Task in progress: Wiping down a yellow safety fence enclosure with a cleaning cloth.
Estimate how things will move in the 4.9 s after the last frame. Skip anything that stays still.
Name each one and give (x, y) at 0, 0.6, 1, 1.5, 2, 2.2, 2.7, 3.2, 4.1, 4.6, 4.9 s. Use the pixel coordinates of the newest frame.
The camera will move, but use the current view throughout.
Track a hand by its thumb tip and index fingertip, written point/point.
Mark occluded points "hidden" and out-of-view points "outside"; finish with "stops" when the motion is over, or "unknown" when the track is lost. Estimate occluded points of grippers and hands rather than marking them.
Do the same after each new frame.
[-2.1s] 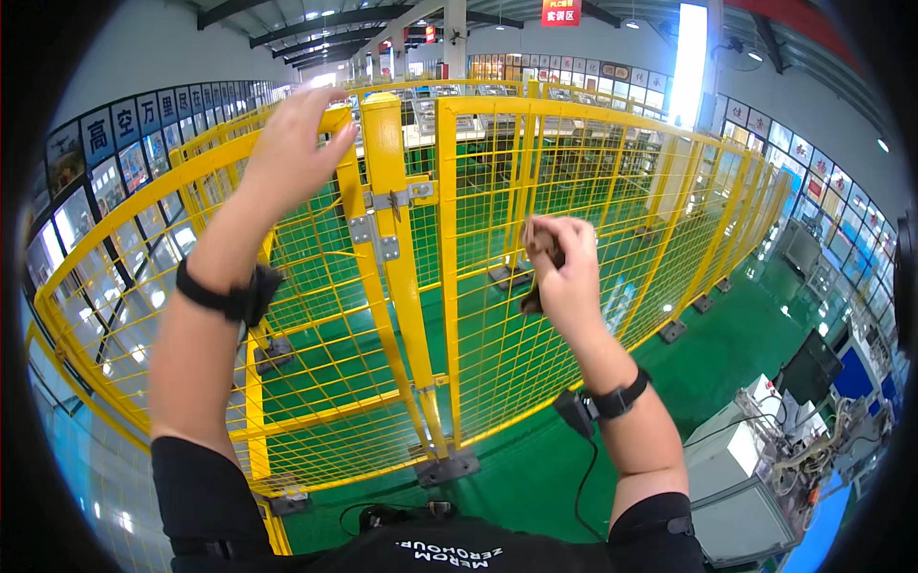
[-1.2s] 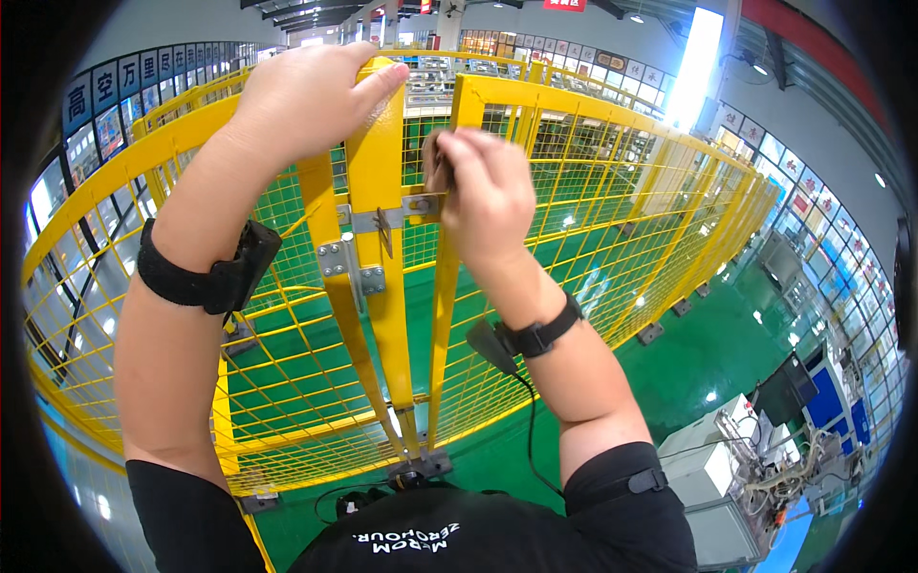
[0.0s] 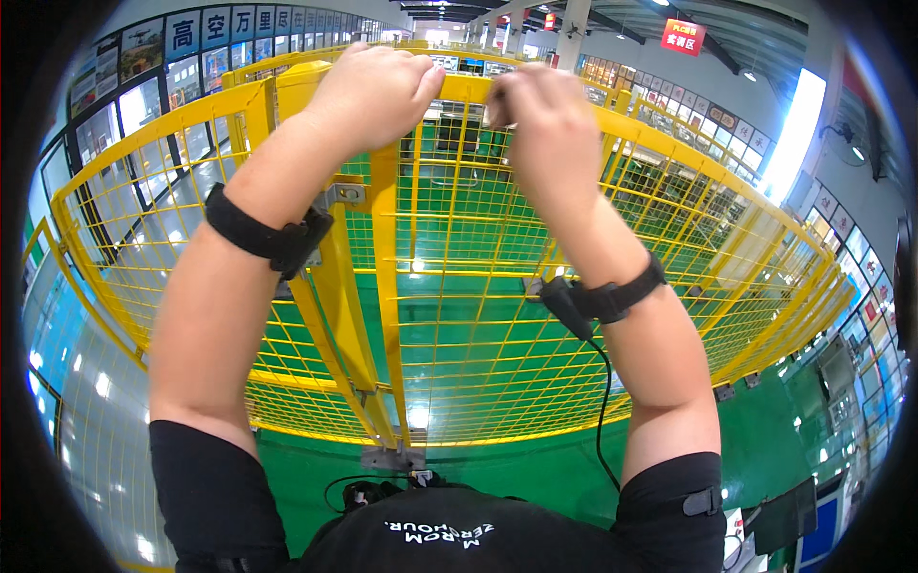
brown cleaning cloth: (499, 109) (439, 93) (429, 84) (425, 107) (422, 122) (415, 128) (397, 149) (356, 101) (374, 272) (380, 347) (369, 356)
left hand: (439, 69)/(420, 72) (345, 44)/(334, 58) (348, 45)/(346, 53) (361, 16)/outside (427, 33)/(415, 63) (396, 48)/(407, 85) (355, 66)/(382, 94) (355, 109)/(345, 102) (372, 283)/(368, 262) (375, 348)/(361, 342) (361, 338)/(355, 336)
right hand: (515, 98)/(508, 83) (367, 78)/(401, 91) (419, 56)/(439, 54) (498, 30)/(521, 43) (470, 64)/(491, 80) (457, 66)/(479, 82) (452, 68)/(469, 79) (448, 68)/(467, 77) (456, 66)/(478, 73) (438, 156)/(448, 134) (382, 391)/(372, 349)

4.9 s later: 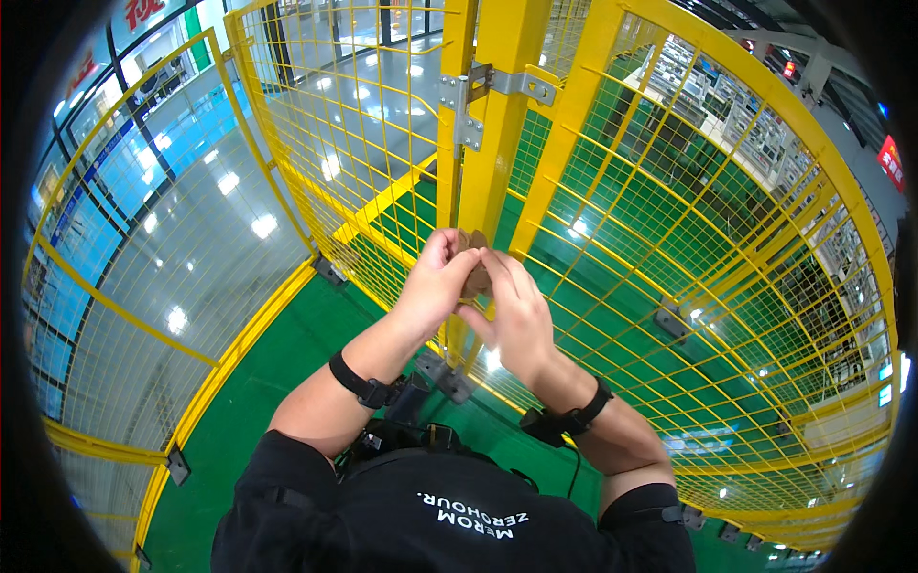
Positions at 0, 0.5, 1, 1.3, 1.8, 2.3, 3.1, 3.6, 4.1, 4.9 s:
brown cleaning cloth: (475, 266) (512, 163) (503, 186) (491, 203) (487, 197) (480, 222) (511, 192) (482, 201) (478, 195) (489, 185)
left hand: (478, 245)/(474, 241) (447, 199)/(442, 169) (469, 195)/(471, 158) (471, 197)/(476, 163) (471, 193)/(476, 162) (471, 195)/(474, 162) (469, 195)/(471, 161) (471, 195)/(477, 167) (472, 195)/(474, 160) (471, 194)/(474, 159)
right hand: (466, 306)/(481, 260) (509, 184)/(520, 139) (513, 201)/(508, 167) (508, 220)/(504, 186) (500, 207)/(495, 173) (484, 224)/(491, 196) (521, 197)/(539, 184) (483, 199)/(504, 182) (488, 194)/(493, 176) (496, 187)/(494, 169)

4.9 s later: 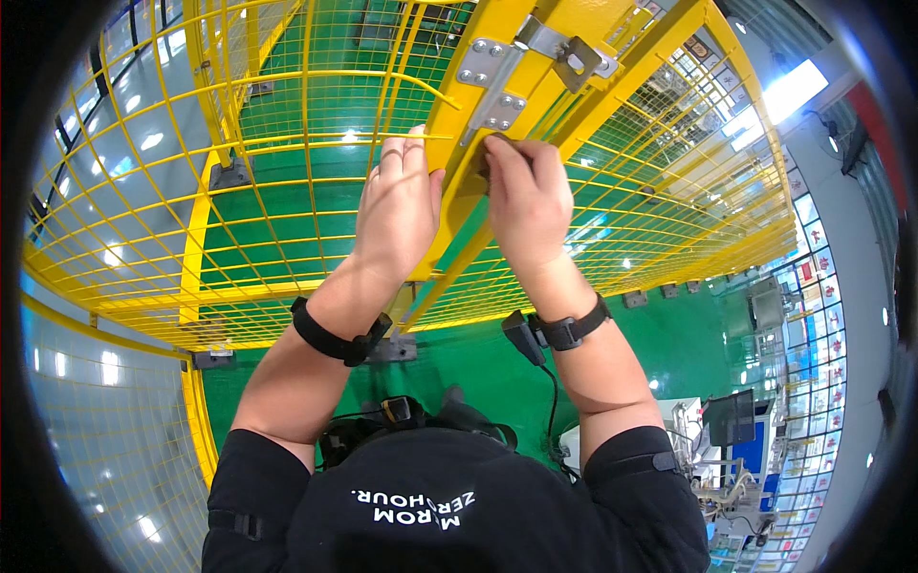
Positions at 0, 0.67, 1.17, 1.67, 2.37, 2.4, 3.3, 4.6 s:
brown cleaning cloth: (491, 158) (489, 154) (524, 148) (536, 125) (528, 117) (522, 124) (427, 269) (535, 201)
right hand: (495, 156)/(496, 139) (496, 158)/(497, 138) (534, 142)/(542, 127) (542, 116)/(551, 102) (545, 116)/(556, 95) (537, 124)/(542, 100) (437, 255)/(440, 234) (525, 203)/(540, 202)

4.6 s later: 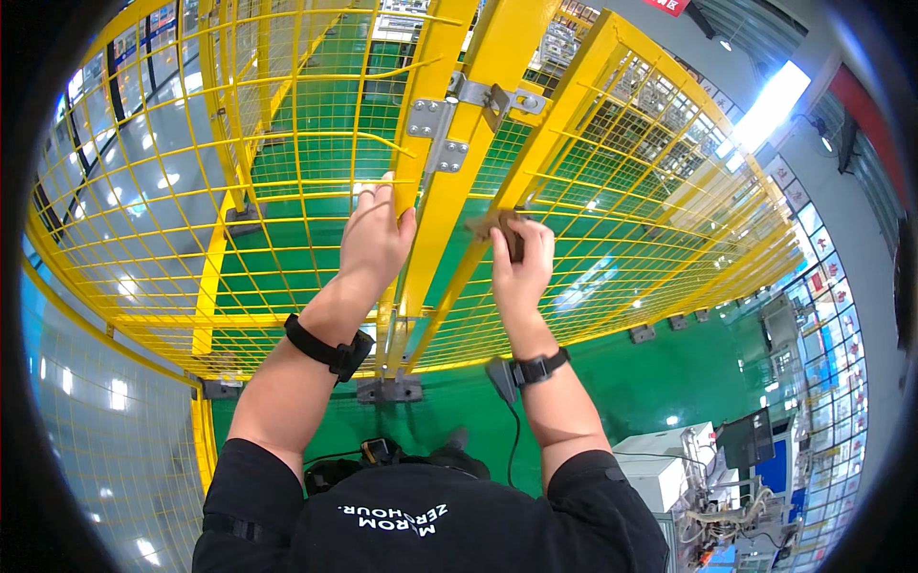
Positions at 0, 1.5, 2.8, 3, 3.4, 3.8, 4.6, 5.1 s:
brown cleaning cloth: (502, 232) (503, 230) (521, 183) (519, 187) (519, 190) (509, 193) (635, 50) (677, 88)
left hand: (407, 210)/(394, 175) (405, 210)/(392, 176) (400, 207)/(393, 175) (399, 208)/(391, 175) (401, 207)/(391, 180) (400, 209)/(390, 177) (380, 211)/(366, 190) (360, 218)/(345, 200)
right hand: (494, 235)/(506, 232) (502, 230)/(503, 224) (534, 172)/(542, 168) (526, 177)/(532, 174) (530, 177)/(534, 177) (518, 179)/(523, 181) (651, 31)/(647, 43) (688, 68)/(681, 78)

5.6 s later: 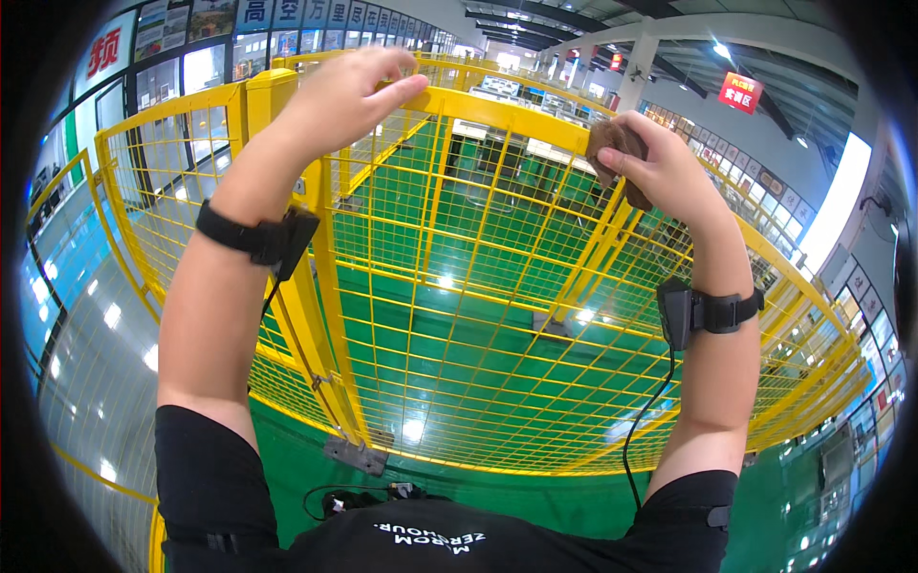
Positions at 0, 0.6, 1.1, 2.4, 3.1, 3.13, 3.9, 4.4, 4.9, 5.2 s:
brown cleaning cloth: (614, 155) (577, 135) (525, 127) (748, 235) (790, 275) (788, 271) (771, 255) (746, 234) (755, 238) (738, 229)
left hand: (413, 82)/(396, 70) (451, 99)/(420, 94) (452, 100)/(426, 94) (360, 82)/(353, 79) (712, 214)/(691, 191) (712, 215)/(690, 192) (722, 218)/(693, 193) stops
right hand: (600, 148)/(605, 132) (542, 134)/(547, 131) (491, 128)/(507, 128) (744, 226)/(737, 226) (785, 272)/(783, 270) (782, 270)/(779, 269) (763, 259)/(760, 243) (741, 242)/(741, 224) (746, 235)/(742, 231) (728, 234)/(724, 217)

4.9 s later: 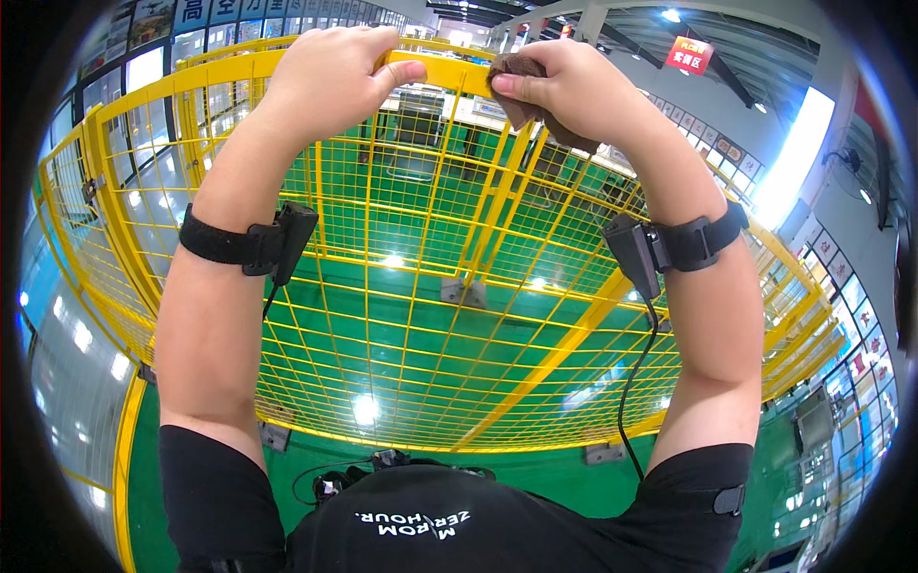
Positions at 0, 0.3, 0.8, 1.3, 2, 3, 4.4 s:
brown cleaning cloth: (528, 95) (487, 89) (530, 98) (678, 166) (758, 172) (679, 195) (640, 255)
left hand: (419, 69)/(374, 60) (416, 70)/(379, 61) (416, 71)/(371, 60) (397, 68)/(352, 65) (386, 66)/(348, 63) (378, 63)/(341, 61) (346, 69)/(329, 49)
right hand: (493, 90)/(504, 92) (447, 96)/(461, 82) (497, 104)/(503, 92) (664, 172)/(650, 149) (757, 165)/(758, 139) (679, 189)/(701, 172) (639, 250)/(648, 243)

